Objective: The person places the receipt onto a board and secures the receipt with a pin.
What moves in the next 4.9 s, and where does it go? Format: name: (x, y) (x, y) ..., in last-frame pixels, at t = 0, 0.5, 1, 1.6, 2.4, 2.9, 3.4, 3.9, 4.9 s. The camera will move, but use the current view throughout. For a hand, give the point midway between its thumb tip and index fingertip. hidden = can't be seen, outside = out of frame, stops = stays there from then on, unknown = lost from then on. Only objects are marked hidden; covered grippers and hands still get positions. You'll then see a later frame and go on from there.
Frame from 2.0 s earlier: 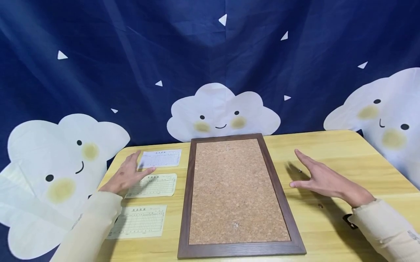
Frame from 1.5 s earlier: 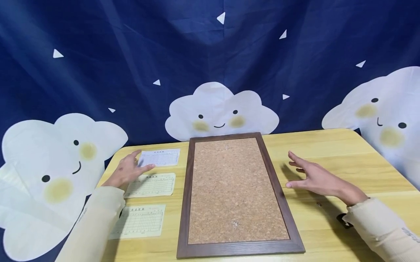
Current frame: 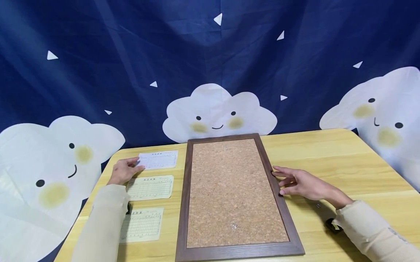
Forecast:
white paper receipt: (157, 160) (157, 160) (155, 158) (155, 158) (154, 153) (156, 150) (159, 148) (164, 144) (175, 142)
left hand: (139, 163) (139, 165) (139, 165) (138, 164) (135, 157) (137, 154) (140, 151) (145, 148) (155, 146)

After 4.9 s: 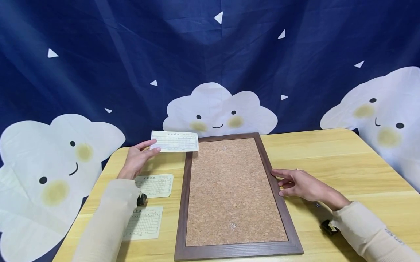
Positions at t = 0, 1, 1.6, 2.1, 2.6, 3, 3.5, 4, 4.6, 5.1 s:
white paper receipt: (175, 141) (184, 140) (189, 138) (195, 139) (198, 138) (202, 137) (206, 136) (212, 136) (216, 137) (220, 137)
left hand: (156, 145) (165, 143) (171, 143) (176, 143) (179, 143) (183, 142) (188, 140) (192, 139) (196, 138) (200, 139)
right hand: (274, 182) (269, 172) (253, 158) (240, 151) (234, 147) (229, 142) (228, 139) (232, 138) (236, 138) (240, 138)

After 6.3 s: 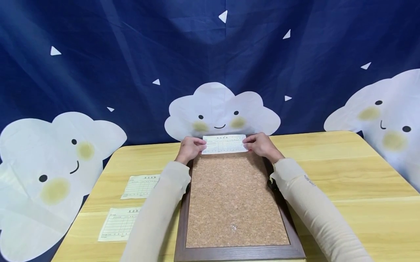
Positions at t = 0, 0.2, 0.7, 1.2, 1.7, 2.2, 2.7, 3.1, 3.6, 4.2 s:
left hand: (205, 145) (205, 146) (206, 149) (206, 150) (207, 150) (206, 150) (207, 150) (208, 151) stops

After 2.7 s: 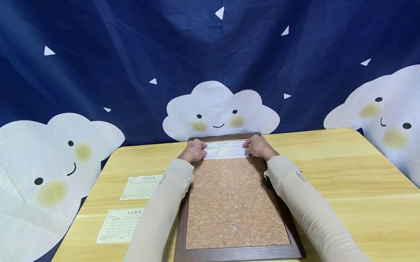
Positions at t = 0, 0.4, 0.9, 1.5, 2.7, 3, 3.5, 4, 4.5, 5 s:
right hand: (245, 150) (245, 151) (243, 150) (243, 149) (245, 154) (245, 153) (246, 153) (246, 151) (246, 151) (252, 145)

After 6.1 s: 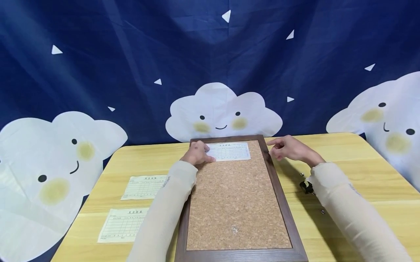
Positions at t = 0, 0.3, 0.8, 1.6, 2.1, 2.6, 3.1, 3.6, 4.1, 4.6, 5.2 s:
small metal thumbtack: (302, 174) (302, 174) (302, 174) (302, 174) (302, 174) (302, 174) (302, 175) (300, 173) (297, 171) (293, 166) (292, 164)
right hand: (270, 148) (274, 150) (282, 154) (299, 161) (301, 171) (302, 177) (302, 178) (300, 177) (300, 173) (296, 168) (293, 166)

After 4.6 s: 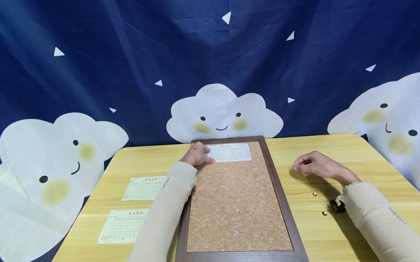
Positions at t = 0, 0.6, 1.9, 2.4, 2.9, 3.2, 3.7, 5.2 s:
small metal thumbtack: (294, 167) (293, 165) (281, 157) (276, 153) (273, 151) (272, 149) (270, 147) (259, 141)
right hand: (297, 170) (293, 167) (281, 158) (277, 155) (274, 152) (272, 150) (270, 149) (261, 143)

